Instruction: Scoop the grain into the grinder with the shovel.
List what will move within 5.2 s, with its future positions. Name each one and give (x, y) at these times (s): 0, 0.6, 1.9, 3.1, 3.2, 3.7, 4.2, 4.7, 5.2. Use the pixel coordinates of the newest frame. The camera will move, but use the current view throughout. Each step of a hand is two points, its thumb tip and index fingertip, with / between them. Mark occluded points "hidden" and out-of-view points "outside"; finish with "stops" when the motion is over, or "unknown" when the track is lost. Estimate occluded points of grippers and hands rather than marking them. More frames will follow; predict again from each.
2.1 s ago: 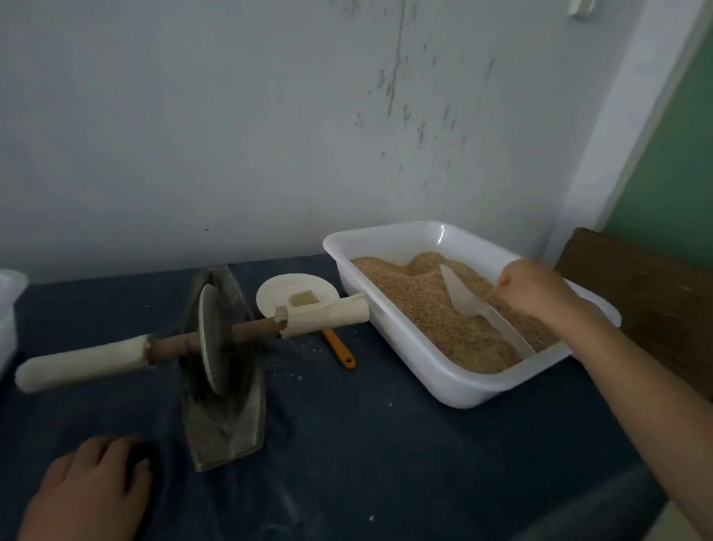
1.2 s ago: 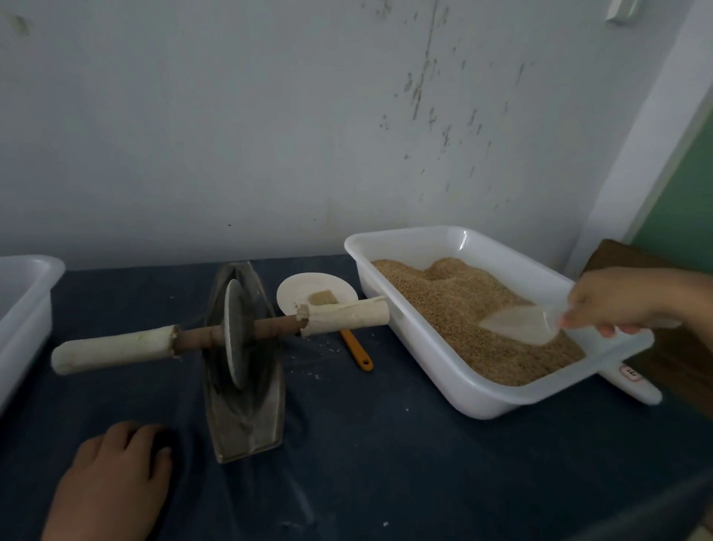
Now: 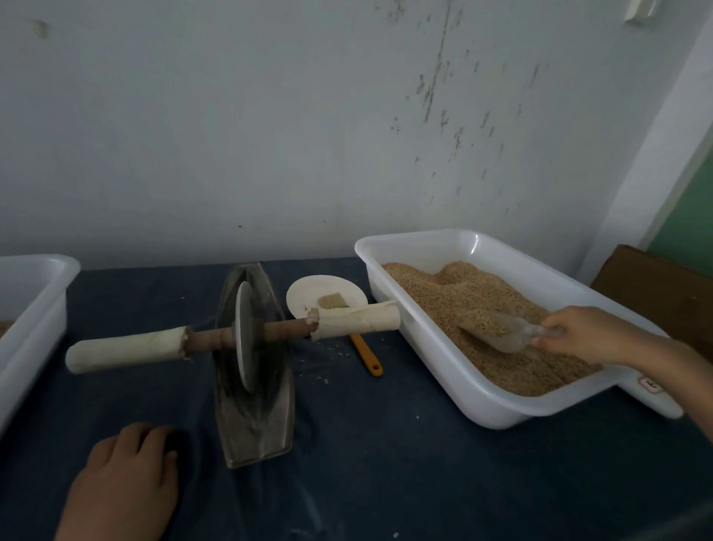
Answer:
clear plastic scoop: (510, 332) (507, 318) (326, 393) (279, 367) (276, 366) (260, 346) (259, 335) (362, 262) (428, 292)
metal grinding wheel with wooden handles: (245, 336) (245, 336) (245, 336) (251, 315) stops
left hand: (170, 461)/(169, 433) (175, 455)/(174, 426) (139, 389)/(132, 323) (188, 327)/(196, 319) (189, 326)/(198, 317) (187, 325)/(198, 319) (185, 327)/(197, 318) (183, 331)/(195, 324) (181, 331)/(193, 324)
right hand: (524, 337)/(548, 351) (531, 333)/(543, 341) (376, 407)/(378, 397) (327, 361)/(348, 357) (323, 357)/(351, 350) (288, 329)/(317, 311) (303, 322)/(324, 294) (431, 262)/(443, 274) (439, 299)/(444, 313)

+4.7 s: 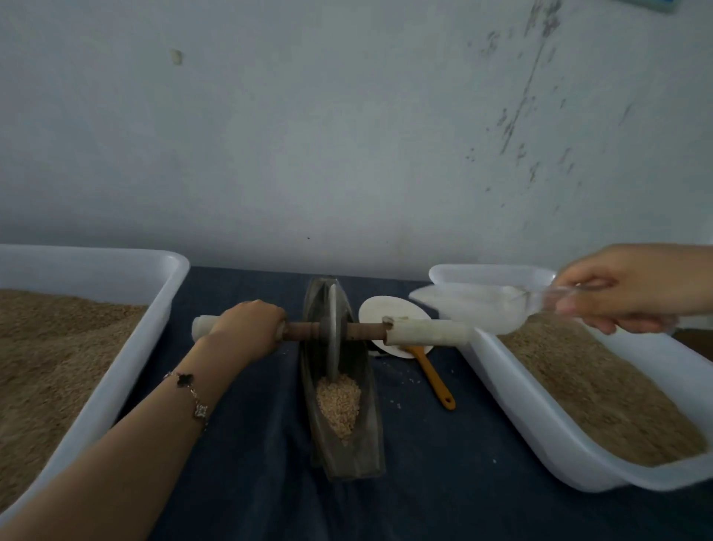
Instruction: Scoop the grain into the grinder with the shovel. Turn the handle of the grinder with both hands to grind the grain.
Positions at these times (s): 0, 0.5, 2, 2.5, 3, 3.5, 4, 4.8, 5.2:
clear plastic scoop: (499, 305) (514, 331) (525, 345) stops
metal grinding wheel with wooden handles: (333, 330) (333, 332) (353, 331) (347, 375) (335, 333) (336, 336) (345, 374) (340, 348) (352, 378)
left hand: (270, 335)/(279, 330) (269, 335)/(278, 329) (271, 325)/(264, 328) (263, 376)/(257, 381) (272, 336)/(265, 340) (272, 333)/(269, 333) (257, 372)/(253, 372) (264, 346)/(262, 347) (258, 369)/(252, 369)
right hand: (555, 309)/(557, 321) (520, 338)/(523, 353) (419, 333)/(423, 333) (406, 378)/(407, 368) (377, 338)/(384, 334) (381, 338)/(388, 334) (406, 374)/(403, 364) (395, 347)/(399, 342) (417, 380)/(418, 368)

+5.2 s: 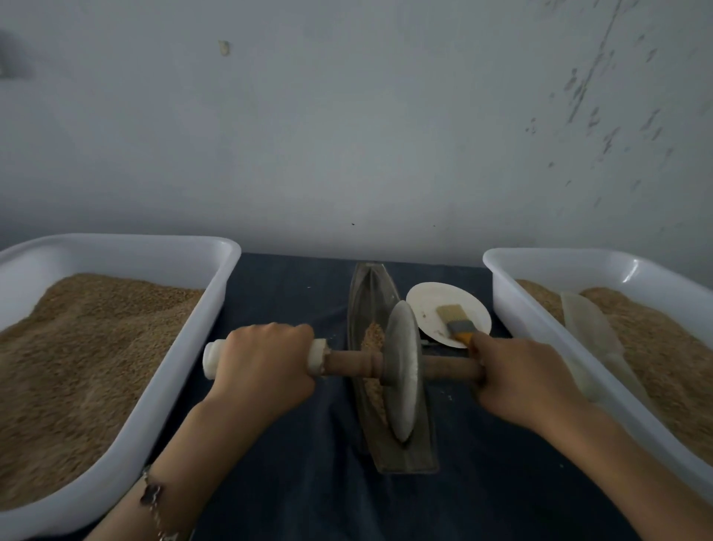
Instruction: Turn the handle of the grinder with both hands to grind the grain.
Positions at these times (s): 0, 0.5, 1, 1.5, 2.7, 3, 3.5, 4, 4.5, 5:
metal grinding wheel with wooden handles: (401, 367) (378, 310) (391, 359) (380, 335) (386, 343) (379, 296) (402, 368) (384, 330) (382, 319) (396, 368)
left hand: (307, 353)/(300, 354) (316, 313)/(318, 299) (311, 362)/(306, 359) (309, 343)/(303, 345) (328, 347)/(322, 346) (329, 297)/(326, 296) (334, 360)/(329, 351) (328, 330)/(323, 328) (328, 320)/(325, 319) (329, 365)/(320, 361)
right hand: (472, 373)/(473, 360) (440, 311)/(431, 292) (482, 364)/(481, 364) (449, 334)/(453, 325) (431, 346)/(432, 338) (416, 298)/(420, 289) (451, 379)/(462, 366) (427, 335)/(432, 327) (424, 326)/(429, 319) (445, 381)/(451, 374)

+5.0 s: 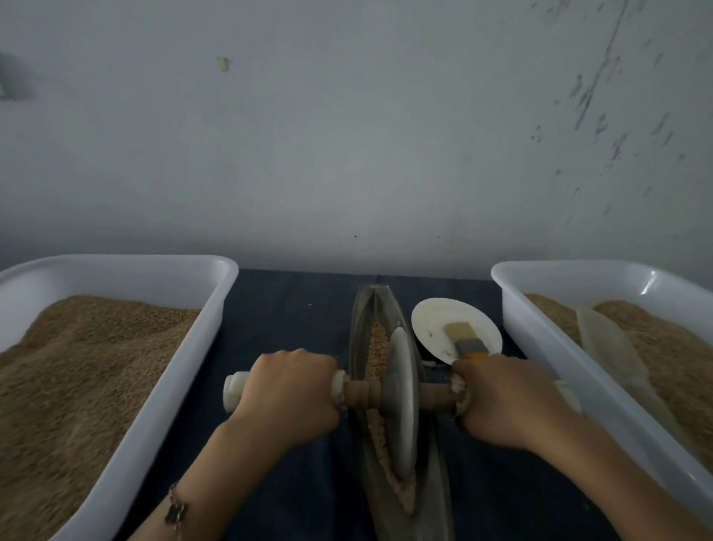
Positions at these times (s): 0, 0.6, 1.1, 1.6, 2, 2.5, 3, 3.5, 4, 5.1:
metal grinding wheel with wooden handles: (401, 397) (377, 310) (397, 393) (389, 330) (382, 318) (404, 411) (383, 331) (387, 390) (393, 375) (400, 399)
left hand: (329, 394)/(320, 391) (324, 311)/(321, 310) (318, 390)/(314, 387) (328, 325)/(325, 323) (324, 319)/(320, 320) (315, 404)/(303, 408) (325, 337)/(322, 336) (311, 397)/(304, 398) (320, 375)/(318, 372) (316, 394)/(313, 391)
right hand: (455, 410)/(461, 402) (434, 309)/(434, 303) (459, 393)/(461, 381) (437, 331)/(441, 322) (439, 319)/(440, 312) (467, 405)/(461, 381) (434, 328)/(434, 320) (474, 390)/(472, 377) (460, 379)/(465, 370) (476, 414)/(481, 400)

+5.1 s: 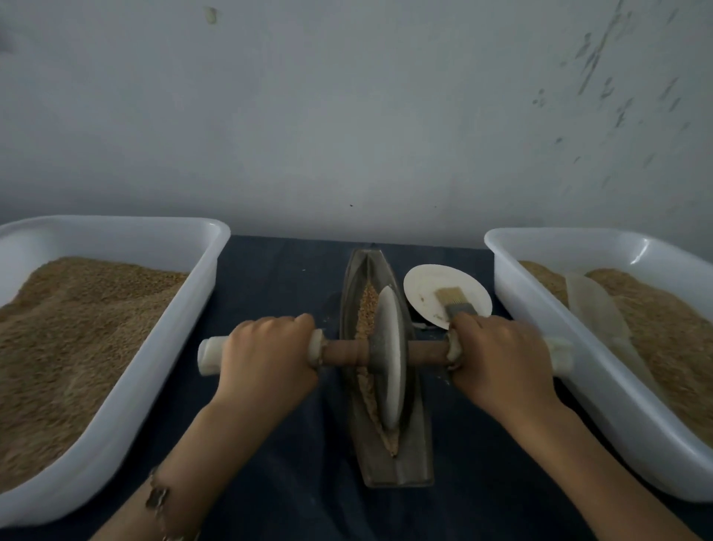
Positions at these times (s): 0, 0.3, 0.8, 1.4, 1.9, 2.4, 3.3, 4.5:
metal grinding wheel with wooden handles: (389, 355) (383, 297) (382, 340) (375, 317) (376, 298) (391, 366) (377, 316) (375, 308)
left hand: (307, 350)/(304, 346) (322, 289)/(318, 284) (305, 335)/(302, 337) (310, 317)/(307, 317) (314, 295)/(312, 297) (306, 357)/(298, 356) (307, 315)/(304, 314) (300, 312)/(296, 313)
right hand: (462, 370)/(467, 356) (427, 303)/(435, 294) (454, 342)/(456, 333) (435, 317)/(442, 306) (435, 295)/(434, 291) (453, 368)/(472, 360) (447, 321)/(447, 316) (443, 303)/(439, 301)

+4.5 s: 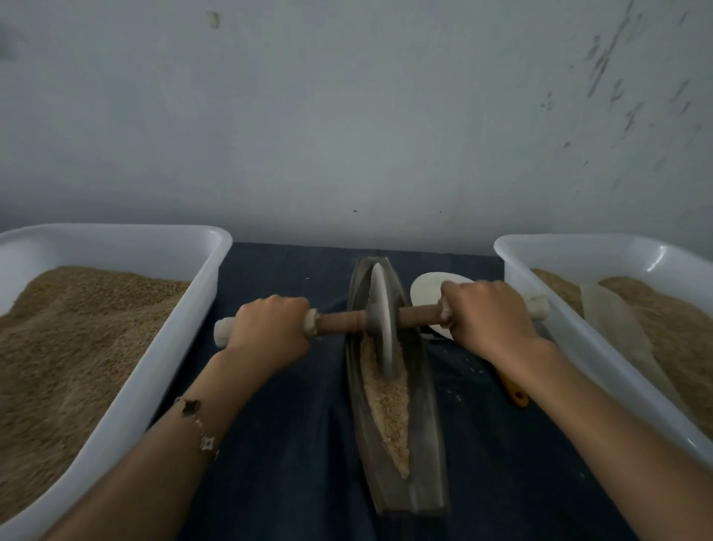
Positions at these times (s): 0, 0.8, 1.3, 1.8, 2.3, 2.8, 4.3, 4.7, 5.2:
metal grinding wheel with wooden handles: (382, 319) (382, 308) (390, 341) (393, 372) (381, 303) (403, 391) (391, 355) (380, 287) (411, 388)
left hand: (304, 323)/(301, 325) (313, 310)/(308, 311) (302, 343)/(298, 345) (297, 373)/(287, 374) (310, 310)/(305, 312) (290, 387)/(279, 387) (302, 351)/(297, 346) (308, 282)/(307, 284) (297, 408)/(297, 386)
right hand: (452, 314)/(448, 312) (438, 307)/(440, 301) (462, 342)/(467, 337) (487, 387)/(484, 365) (447, 299)/(447, 294) (508, 397)/(503, 374) (462, 366)/(459, 352) (444, 284)/(443, 276) (494, 394)/(503, 394)

